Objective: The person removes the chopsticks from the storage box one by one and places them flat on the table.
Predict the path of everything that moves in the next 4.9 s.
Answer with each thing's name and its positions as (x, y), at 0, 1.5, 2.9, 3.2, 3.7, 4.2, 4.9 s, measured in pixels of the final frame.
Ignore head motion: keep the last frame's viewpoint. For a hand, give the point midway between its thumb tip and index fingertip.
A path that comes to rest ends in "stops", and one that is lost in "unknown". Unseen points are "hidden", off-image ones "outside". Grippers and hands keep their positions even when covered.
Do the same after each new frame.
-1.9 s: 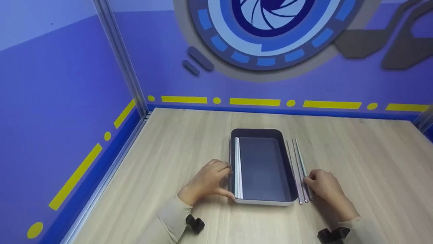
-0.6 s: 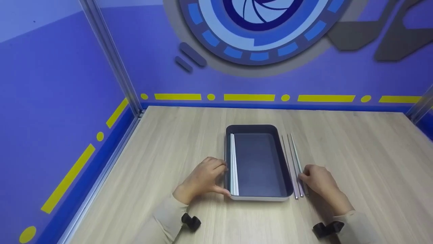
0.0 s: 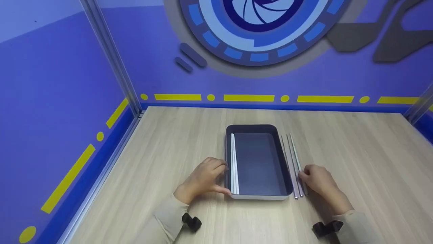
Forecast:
right hand: (304, 179) (294, 161) (264, 164) (256, 167) (248, 170) (243, 175) (242, 176)

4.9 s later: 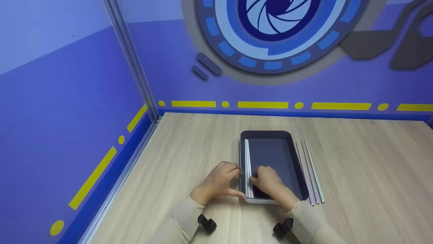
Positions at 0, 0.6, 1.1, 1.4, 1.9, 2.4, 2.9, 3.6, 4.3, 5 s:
white chopstick: (250, 168) (251, 168) (251, 168) (252, 169) (252, 168) (255, 168) (260, 167) (275, 162) (289, 161) (307, 162)
right hand: (255, 182) (254, 182) (255, 183) (255, 182) (255, 182) (258, 181) (263, 180) (279, 175) (293, 173) (309, 175)

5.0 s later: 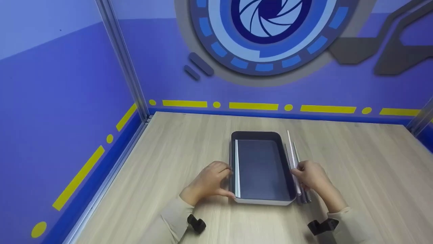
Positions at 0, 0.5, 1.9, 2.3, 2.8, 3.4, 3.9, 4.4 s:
white chopstick: (295, 163) (303, 168) (307, 173) stops
right hand: (297, 176) (308, 181) (311, 186) (313, 186) (312, 180) (300, 166) (284, 164) (270, 168)

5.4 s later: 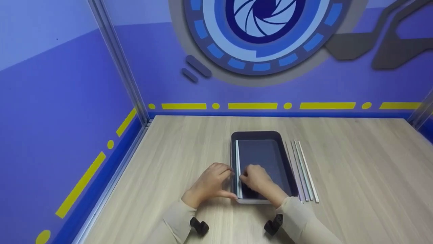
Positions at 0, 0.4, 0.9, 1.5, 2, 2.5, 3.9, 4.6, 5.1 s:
white chopstick: (239, 169) (239, 169) (239, 169) (240, 169) (242, 169) (247, 168) (272, 163) (280, 161) (288, 161)
right hand: (245, 180) (244, 181) (243, 181) (243, 181) (244, 181) (249, 179) (275, 174) (283, 171) (291, 171)

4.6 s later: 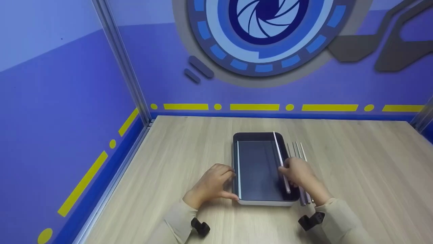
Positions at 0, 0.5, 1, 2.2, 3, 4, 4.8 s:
white chopstick: (281, 163) (290, 162) (301, 165) (313, 172) stops
right hand: (284, 172) (293, 172) (304, 175) (319, 184) (320, 184) (306, 165) (285, 168)

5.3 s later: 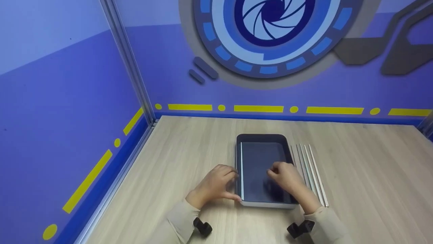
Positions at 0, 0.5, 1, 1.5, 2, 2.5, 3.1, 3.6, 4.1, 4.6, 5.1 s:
pale blue-green chopstick: (242, 171) (242, 171) (242, 171) (242, 171) (242, 171) (243, 171) (244, 171) (248, 169) (256, 166) (265, 164) (276, 163)
right hand: (272, 175) (261, 179) (249, 183) (245, 185) (245, 185) (245, 184) (247, 183) (251, 181) (260, 178) (270, 176) (282, 174)

